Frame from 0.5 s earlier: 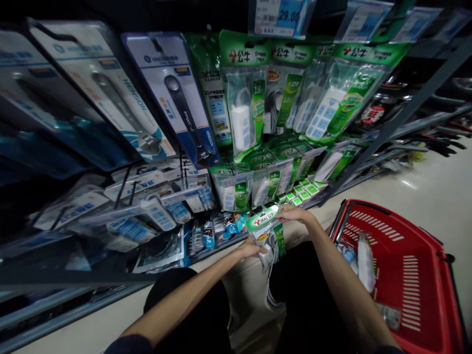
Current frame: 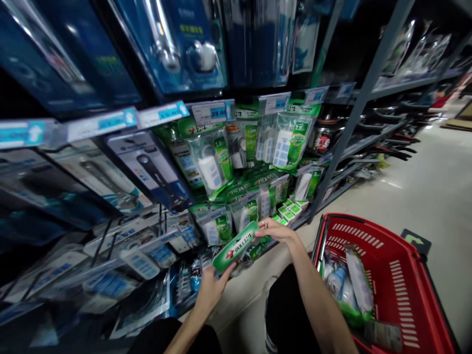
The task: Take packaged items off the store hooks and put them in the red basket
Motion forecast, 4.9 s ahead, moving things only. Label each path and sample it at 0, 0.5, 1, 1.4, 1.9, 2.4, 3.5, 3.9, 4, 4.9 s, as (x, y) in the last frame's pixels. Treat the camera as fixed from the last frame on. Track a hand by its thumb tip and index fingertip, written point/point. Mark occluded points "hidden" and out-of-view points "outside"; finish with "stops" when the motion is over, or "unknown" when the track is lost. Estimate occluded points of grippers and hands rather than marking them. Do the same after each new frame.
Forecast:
green BULL cube socket package: (240, 253) (270, 222) (271, 150) (269, 149) (266, 153) (253, 143) (248, 142) stops
wide green power strip package: (358, 280) (358, 280) hidden hidden hidden hidden (362, 282) (355, 272) (361, 274) (262, 245)
left hand: (236, 263)/(235, 259) (255, 202)/(253, 204) (260, 129)/(255, 128) (259, 127)/(258, 125) (248, 123)/(249, 124) (257, 167)/(257, 149) (224, 315)/(227, 310) (217, 324)/(219, 318) (215, 331)/(217, 323) (251, 286)/(253, 257)
right hand: (257, 236)/(257, 236) (285, 188)/(282, 184) (288, 116)/(287, 119) (285, 115)/(286, 118) (277, 116)/(277, 121) (267, 122)/(267, 121) (351, 290)/(355, 295) (356, 288)/(361, 289) (356, 289)/(361, 290) (253, 322)/(259, 286)

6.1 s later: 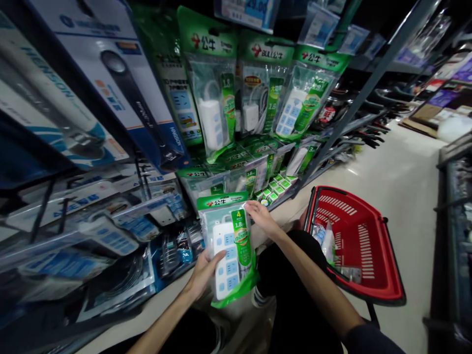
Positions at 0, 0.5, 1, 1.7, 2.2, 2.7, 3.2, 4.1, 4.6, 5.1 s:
wide green power strip package: (229, 248) (234, 211) (270, 205) (282, 170) (275, 171) (269, 175) (271, 170) (267, 173) stops
left hand: (226, 250)/(226, 245) (225, 228)/(223, 224) (274, 190)/(267, 201) (274, 164)/(276, 173) unknown
right hand: (244, 206)/(245, 206) (255, 205)/(252, 204) (286, 177)/(286, 179) (290, 155)/(291, 156) (281, 153)/(281, 154) (283, 154)/(286, 151) (297, 152)/(294, 153) (333, 168)/(330, 167) unknown

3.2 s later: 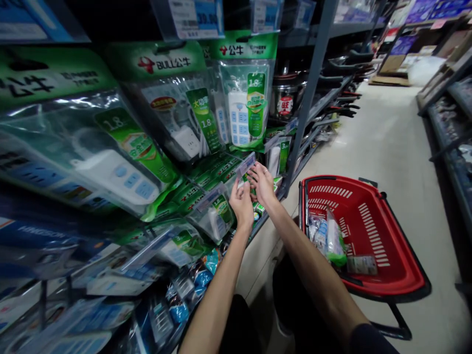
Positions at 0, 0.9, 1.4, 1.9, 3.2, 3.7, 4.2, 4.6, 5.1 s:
slim green power strip package: hidden (332, 227) (332, 226) (332, 225) (243, 270) (257, 271) (277, 268) (260, 281) (243, 283)
left hand: (249, 182)/(239, 177) (260, 192)/(259, 193) (264, 201)/(265, 201) (260, 207)/(263, 206) (249, 249)/(250, 242) (250, 245)/(247, 248) (267, 238)/(261, 242) (256, 249)/(255, 250) (242, 251)/(243, 255)
right hand: (259, 164)/(258, 164) (307, 166)/(304, 165) unknown

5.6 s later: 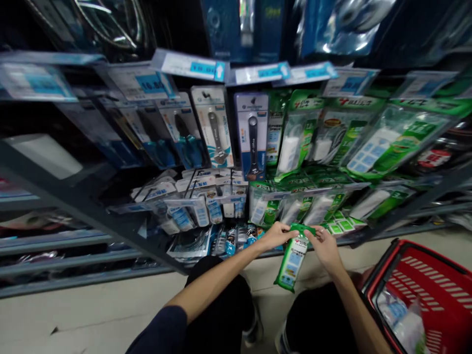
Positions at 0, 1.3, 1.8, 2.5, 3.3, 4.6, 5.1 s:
slim green power strip package: (293, 259) (291, 150) (286, 153) (277, 135) stops
left hand: (302, 233)/(292, 242) (293, 105)/(281, 96) (285, 124)/(287, 103) (306, 87)/(294, 107) (297, 83)/(284, 102) (280, 256)/(280, 255) (277, 258)/(275, 253)
right hand: (305, 231)/(309, 230) (309, 84)/(306, 103) (297, 93)/(296, 106) (340, 91)/(315, 108) (327, 77)/(316, 100) (429, 348)/(418, 340) unknown

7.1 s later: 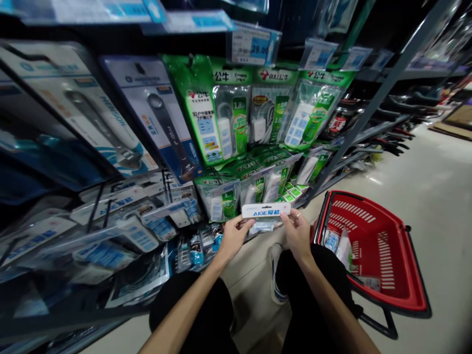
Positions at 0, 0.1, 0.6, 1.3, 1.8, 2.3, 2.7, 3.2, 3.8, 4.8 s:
white AIGE socket package: (265, 217) (264, 220) (267, 213) (282, 176) (262, 214) (258, 224) (257, 224) (247, 223) (175, 248) (33, 275)
left hand: (254, 220)/(255, 215) (255, 219)/(255, 215) (255, 209)/(251, 219) (270, 165)/(266, 171) (250, 207)/(247, 207) (251, 217)/(250, 216) (249, 222)/(251, 223) (238, 222)/(240, 221) (147, 247)/(154, 245) (42, 282)/outside
right hand: (282, 212)/(282, 208) (281, 212)/(280, 207) (284, 200)/(283, 196) (304, 153)/(299, 151) (274, 197)/(275, 199) (273, 216)/(271, 215) (272, 214)/(270, 215) (259, 213)/(261, 215) (177, 229)/(181, 224) (42, 253)/(53, 245)

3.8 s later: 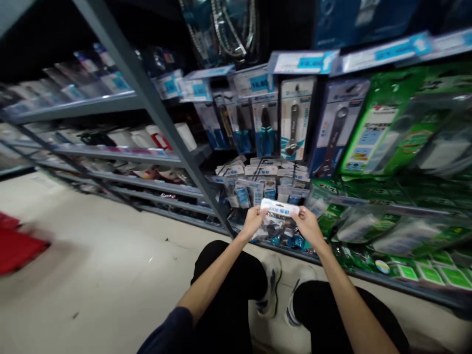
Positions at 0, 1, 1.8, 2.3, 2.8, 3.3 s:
white AIGE socket package: (278, 218) (226, 186) (222, 183) (221, 181) (223, 183) (227, 180)
left hand: (267, 206)/(267, 208) (228, 192)/(211, 181) (227, 193)/(215, 180) (229, 195)/(216, 180) (231, 196)/(218, 181) (229, 193)/(224, 182)
right hand: (288, 207)/(289, 206) (233, 180)/(236, 178) (227, 177)/(230, 176) stops

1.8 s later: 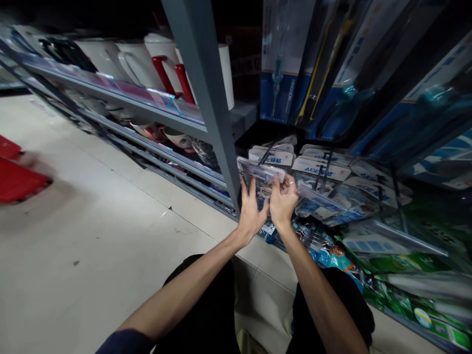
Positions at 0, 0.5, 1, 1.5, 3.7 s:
left hand: (268, 199)/(255, 175) (270, 203)/(256, 175) (271, 203)/(257, 176) (269, 198)/(264, 179) unknown

